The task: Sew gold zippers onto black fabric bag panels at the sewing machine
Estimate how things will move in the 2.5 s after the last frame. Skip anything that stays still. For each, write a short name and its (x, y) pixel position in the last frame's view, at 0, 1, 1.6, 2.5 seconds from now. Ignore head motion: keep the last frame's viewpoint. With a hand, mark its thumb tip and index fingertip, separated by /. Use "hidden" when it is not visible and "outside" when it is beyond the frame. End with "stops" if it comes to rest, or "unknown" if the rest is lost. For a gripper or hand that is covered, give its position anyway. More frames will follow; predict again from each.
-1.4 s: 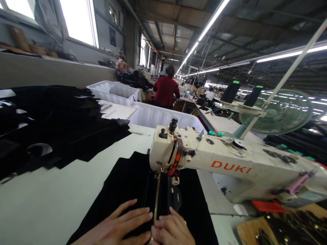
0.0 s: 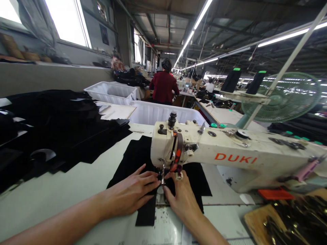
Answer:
black bag panel with gold zipper: (151, 174) (150, 174) (151, 173) (147, 167)
left hand: (150, 198)/(165, 186) (150, 190)/(160, 184) (146, 196)/(164, 188) (151, 187)/(162, 177)
right hand: (168, 188)/(165, 176) (162, 186)/(160, 185) (162, 186)/(161, 187) (166, 182)/(160, 180)

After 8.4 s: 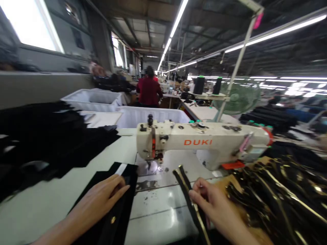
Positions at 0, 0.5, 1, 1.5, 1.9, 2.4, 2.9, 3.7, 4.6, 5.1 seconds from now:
black panel with gold emblem and white label: hidden (102, 209) (125, 199) (125, 196) (125, 194) (127, 191) (125, 190) (120, 198) (119, 192) (119, 204)
gold zipper on black tape: (194, 204) (154, 197) (152, 193) (150, 192) (150, 191) (151, 189) (151, 188) (151, 205) (170, 184) (152, 204)
right hand: (192, 190)/(199, 197) (157, 183)/(152, 181) (153, 194)/(148, 185) (153, 193)/(148, 183) (155, 183)/(148, 174) (153, 177)/(148, 167) (155, 177)/(148, 170) outside/(143, 230) (178, 195)/(173, 195) (156, 244)/(144, 234)

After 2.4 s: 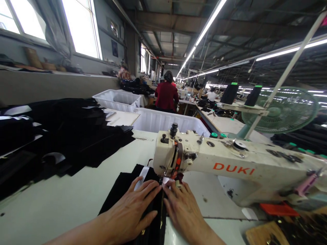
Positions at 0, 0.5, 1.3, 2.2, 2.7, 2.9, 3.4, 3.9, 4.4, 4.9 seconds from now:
black panel with gold emblem and white label: (135, 211) (134, 210) (127, 224) (128, 218) (124, 232) (123, 229) (123, 236) (129, 207) (133, 197) (133, 201)
gold zipper on black tape: (162, 214) (163, 213) (163, 244) (194, 224) outside (165, 244) (163, 244) (162, 212) (163, 208) (163, 214)
left hand: (154, 210)/(165, 188) (153, 211)/(165, 187) outside outside/(142, 232) outside outside outside outside (153, 234)/(168, 225) outside/(174, 226)
right hand: (167, 198)/(162, 183) (169, 199)/(162, 186) outside outside/(197, 243) outside outside outside (175, 203)/(159, 189) (172, 196)/(167, 193) (172, 192)/(171, 188)

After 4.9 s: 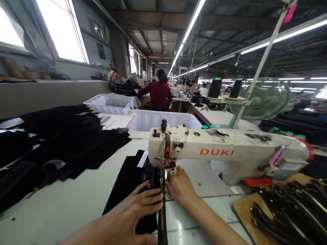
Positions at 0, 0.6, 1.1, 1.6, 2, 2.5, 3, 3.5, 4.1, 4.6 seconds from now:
black panel with gold emblem and white label: (134, 189) (135, 192) (133, 192) (135, 190) (130, 191) (136, 173) (136, 166) (137, 163) (134, 166) (149, 173)
gold zipper on black tape: (162, 199) (163, 199) (163, 200) (162, 196) (161, 198) (160, 181) (160, 173) (161, 172) (159, 175) (159, 182)
left hand: outside/(170, 205) (154, 244)/(168, 207) (155, 242)/(168, 208) (155, 241)/(170, 211) outside/(167, 208) (151, 218)/(165, 188) (152, 200)/(164, 182) (152, 195)/(161, 177) (149, 180)/(152, 163) (101, 151)/(98, 148)
right hand: (169, 181)/(168, 178) (167, 181)/(165, 178) (168, 182)/(166, 181) (164, 165)/(168, 162) (169, 188)/(163, 184) (170, 186)/(161, 175) (168, 192)/(158, 185) (170, 189)/(160, 177) (173, 186)/(163, 180) unknown

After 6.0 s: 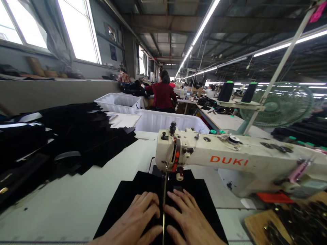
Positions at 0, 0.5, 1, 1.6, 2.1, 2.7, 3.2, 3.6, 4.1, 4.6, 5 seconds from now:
black panel with gold emblem and white label: (193, 206) (193, 203) (193, 199) (193, 196) (193, 194) (201, 219) (201, 214) (201, 223) (201, 227) (201, 224) (201, 222)
gold zipper on black tape: (165, 208) (165, 206) (165, 202) (166, 199) (167, 200) (167, 210) (168, 214) (170, 211) (168, 218) (167, 216) (167, 213)
plain black fabric panel: (133, 208) (135, 202) (136, 198) (138, 194) (139, 194) (129, 219) (127, 228) (126, 229) (127, 224) stops
left hand: (161, 232)/(165, 218) (159, 222)/(168, 192) (158, 224)/(167, 192) (159, 217)/(168, 185) (159, 213)/(168, 183) outside/(162, 235) outside/(158, 227) outside/(159, 229) outside outside outside
right hand: (170, 228)/(163, 208) (172, 216)/(164, 194) (174, 218)/(164, 194) (173, 207)/(166, 186) (174, 204)/(166, 183) outside/(166, 230) outside (184, 243)/(169, 240) outside outside outside

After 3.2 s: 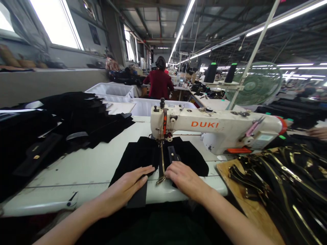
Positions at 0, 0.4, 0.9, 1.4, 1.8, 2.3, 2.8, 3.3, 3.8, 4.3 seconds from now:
black panel with gold emblem and white label: (185, 159) (184, 163) (184, 166) (184, 165) (185, 164) (184, 164) (182, 158) (181, 151) (180, 146) (181, 146)
gold zipper on black tape: (162, 162) (163, 159) (162, 164) (162, 163) (162, 162) (162, 162) (161, 155) (160, 147) stops
plain black fabric panel: (135, 167) (134, 169) (135, 169) (135, 169) (135, 168) (135, 170) (138, 158) (139, 148) (141, 144) (140, 144)
left hand: (148, 178)/(156, 168) (150, 180)/(157, 169) (146, 194)/(161, 179) (146, 196)/(163, 182) (148, 194)/(163, 181) (144, 198)/(162, 183) unknown
right hand: (170, 176)/(165, 178) (173, 174)/(164, 173) (168, 189)/(158, 183) (164, 184)/(161, 184) (163, 183)/(160, 185) (165, 183)/(163, 185) (161, 170)/(162, 172) (162, 160)/(161, 161) (163, 152)/(160, 150) (163, 151)/(162, 149)

